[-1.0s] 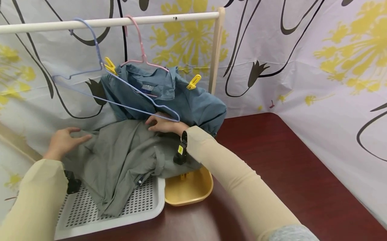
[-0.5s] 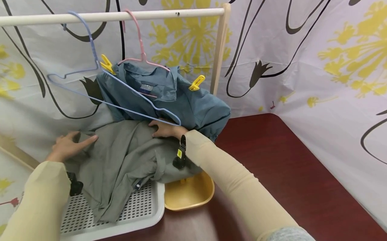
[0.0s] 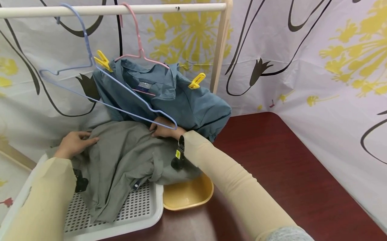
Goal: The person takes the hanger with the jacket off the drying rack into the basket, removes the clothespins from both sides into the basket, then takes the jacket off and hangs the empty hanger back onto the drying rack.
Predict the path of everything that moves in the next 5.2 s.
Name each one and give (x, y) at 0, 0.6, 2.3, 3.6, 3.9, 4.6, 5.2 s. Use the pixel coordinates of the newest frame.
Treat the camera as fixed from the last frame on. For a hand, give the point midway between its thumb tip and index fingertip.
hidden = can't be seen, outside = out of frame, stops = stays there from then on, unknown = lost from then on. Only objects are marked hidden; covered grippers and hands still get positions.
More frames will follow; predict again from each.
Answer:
grey-green jacket: (122, 161) (124, 159) (94, 187) (99, 176) (99, 178) (105, 185) (105, 185)
right hand: (153, 133) (153, 126) (102, 178) (129, 205) (127, 202) (128, 179) (110, 145)

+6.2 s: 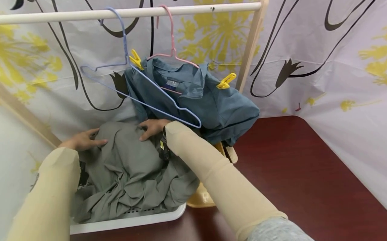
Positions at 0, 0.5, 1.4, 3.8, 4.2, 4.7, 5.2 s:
grey-green jacket: (133, 171) (133, 173) (120, 160) (131, 184) (129, 186) (128, 192) (136, 193)
left hand: (105, 134) (105, 137) (78, 118) unknown
right hand: (142, 133) (145, 136) (128, 117) (135, 181) (134, 179) (132, 175) (144, 163)

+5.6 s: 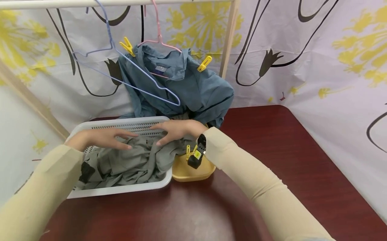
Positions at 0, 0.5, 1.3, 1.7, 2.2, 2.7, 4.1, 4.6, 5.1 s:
grey-green jacket: (129, 163) (143, 160) (138, 163) (141, 160) (127, 155) (99, 153) (122, 164) stops
left hand: (139, 142) (167, 136) (171, 145) (159, 139) (125, 131) (80, 132) (123, 153) (123, 150) (122, 149)
right hand: (156, 136) (179, 136) (192, 140) (177, 127) (151, 128) (107, 133) (132, 150) (139, 145) (156, 141)

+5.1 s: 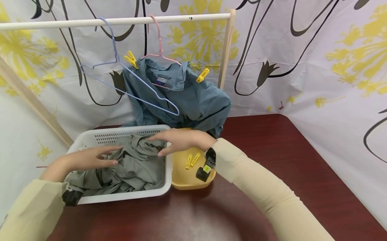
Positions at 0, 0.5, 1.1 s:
left hand: (124, 155) (111, 138) (81, 116)
right hand: (156, 147) (174, 142) (202, 125)

